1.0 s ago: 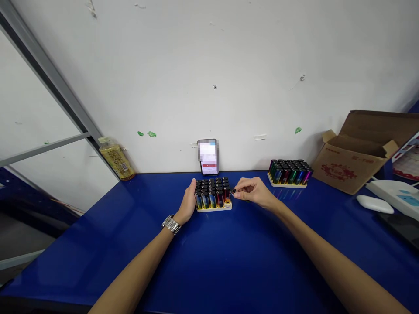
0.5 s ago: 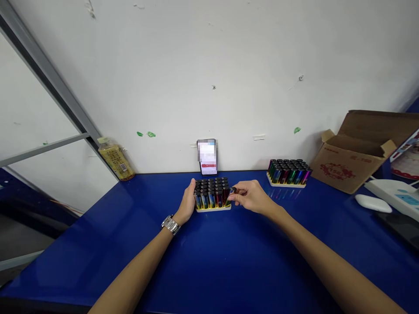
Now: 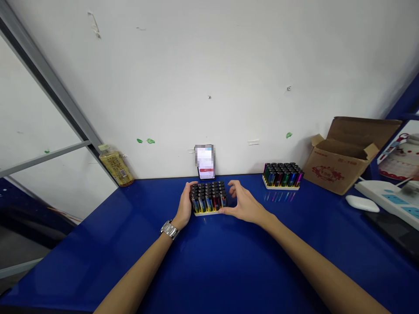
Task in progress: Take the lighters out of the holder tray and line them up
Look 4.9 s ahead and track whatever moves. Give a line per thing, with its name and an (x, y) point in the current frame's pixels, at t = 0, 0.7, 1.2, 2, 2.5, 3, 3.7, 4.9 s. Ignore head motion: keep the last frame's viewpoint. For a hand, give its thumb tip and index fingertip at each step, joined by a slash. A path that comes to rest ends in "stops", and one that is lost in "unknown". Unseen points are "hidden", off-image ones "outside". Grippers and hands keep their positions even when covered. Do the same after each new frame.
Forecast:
tray of mostly blue lighters: (209, 199) (238, 182) (242, 176) (240, 177) (240, 177) (238, 180) (269, 179) (271, 176)
tray of multicolored lighters: (283, 176) (283, 176) (283, 176) (271, 209) (212, 212) (216, 207) (218, 207) (237, 195)
right hand: (219, 211)/(225, 187) (242, 172)/(242, 166) (254, 162)/(254, 157) (259, 193)/(260, 192) (196, 188)/(204, 188) (224, 173)/(228, 171) (247, 175)/(249, 166) (236, 200)/(242, 177)

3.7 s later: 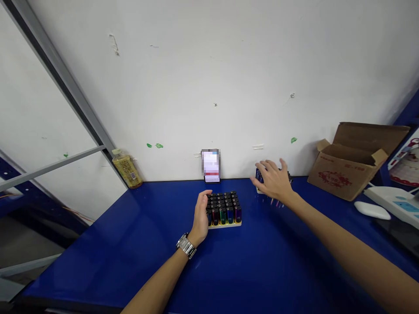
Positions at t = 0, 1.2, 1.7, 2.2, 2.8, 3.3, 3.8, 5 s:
tray of multicolored lighters: (224, 210) (242, 198) stops
bunch of mostly green-yellow lighters: hidden (228, 198) (222, 201) (216, 196) (220, 198) (218, 194) (214, 195) (212, 193)
left hand: (204, 194)/(213, 193) (230, 200)/(227, 198) (230, 197)/(227, 197) (224, 194)/(218, 193) (228, 197)/(225, 195) (229, 192)/(224, 191) (225, 188)/(216, 185) (214, 182)/(212, 182)
right hand: (252, 179)/(253, 170) (241, 203)/(247, 181) stops

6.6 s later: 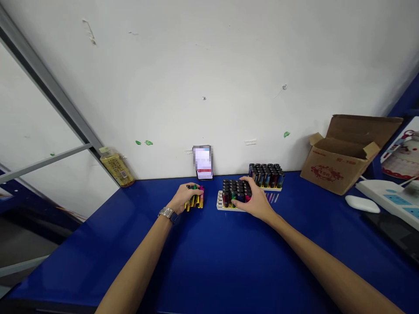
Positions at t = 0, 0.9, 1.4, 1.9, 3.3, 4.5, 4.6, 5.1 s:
bunch of mostly green-yellow lighters: (195, 197) (193, 203) (193, 206) (191, 206) (196, 189) (194, 192) stops
bunch of rainbow lighters: hidden hidden hidden hidden hidden (221, 197) (219, 195) (213, 189)
left hand: (207, 190)/(201, 187) (188, 190)/(184, 194) (188, 190)/(181, 196) (174, 192)/(174, 194) (205, 194)/(206, 180) (228, 198)/(225, 197) (227, 193)/(223, 193) (220, 191)/(215, 184)
right hand: (233, 200)/(238, 181) (196, 214)/(197, 208) (198, 213)/(197, 208) (199, 214)/(196, 209) (205, 213)/(196, 209) (240, 189)/(238, 181) stops

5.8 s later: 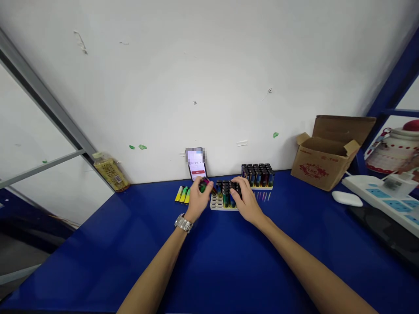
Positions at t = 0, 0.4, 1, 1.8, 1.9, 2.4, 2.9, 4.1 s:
tray of multicolored lighters: (227, 196) (227, 196) (227, 196) (228, 197) (228, 196) (235, 200) (250, 196) (250, 196)
bunch of rainbow lighters: (205, 187) (204, 187) (210, 186) (214, 187) (214, 186) (200, 195) (207, 207) (208, 212)
left hand: (213, 182)/(210, 184) (212, 182)/(207, 182) (219, 182)/(216, 181) (221, 186)/(219, 182) (222, 185)/(220, 185) (211, 184)/(206, 187) (213, 198)/(209, 195) (203, 206)/(205, 204)
right hand: (233, 188)/(230, 181) (233, 188)/(230, 182) (233, 189)/(230, 182) (231, 191)/(229, 182) (227, 196)/(228, 182) (233, 197)/(231, 184) (219, 207)/(215, 197) (210, 220)/(206, 202)

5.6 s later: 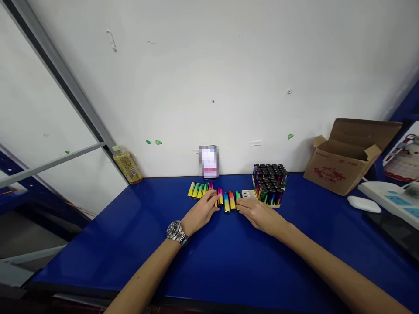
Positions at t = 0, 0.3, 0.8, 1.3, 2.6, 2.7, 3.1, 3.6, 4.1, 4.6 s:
tray of multicolored lighters: (264, 194) (264, 194) (264, 194) (264, 194) (264, 194) (264, 194) (262, 197) (243, 216) (237, 211) (237, 211)
bunch of rainbow lighters: (228, 201) (225, 198) (221, 196) (221, 189) (224, 187) stops
bunch of pink-yellow lighters: hidden hidden hidden hidden hidden hidden hidden (236, 213) (225, 211) (217, 203)
left hand: (217, 207)/(221, 199) (219, 202)/(218, 186) (204, 185)/(202, 177) (207, 188)/(206, 180) (212, 185)/(212, 182) (217, 189)/(220, 190) (248, 213)/(250, 214) (249, 220)/(243, 217) (230, 206)/(227, 205) (220, 198)/(218, 200)

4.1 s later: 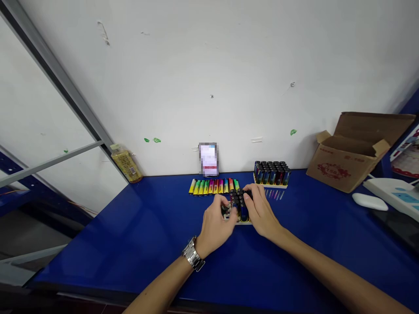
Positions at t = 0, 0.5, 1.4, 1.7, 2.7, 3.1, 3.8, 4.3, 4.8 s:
bunch of pink-yellow lighters: (225, 209) (217, 202) (224, 200) (218, 196) (201, 203) (193, 205) (193, 206) (193, 207) (196, 204)
yellow gradient lighter: hidden hidden hidden hidden (233, 198) (210, 208) (202, 210) hidden hidden
left hand: (231, 204)/(227, 204) (221, 196)/(218, 198) (231, 196)/(228, 194) (227, 195)/(223, 193) (212, 194)/(203, 201) (199, 200)/(193, 206) unknown
right hand: (247, 194)/(242, 191) (248, 194)/(243, 191) (247, 194)/(243, 191) (248, 194)/(243, 191) (231, 192)/(233, 194) (208, 197)/(210, 202) (198, 214)/(200, 209) (196, 220)/(201, 204) (198, 215)/(205, 197)

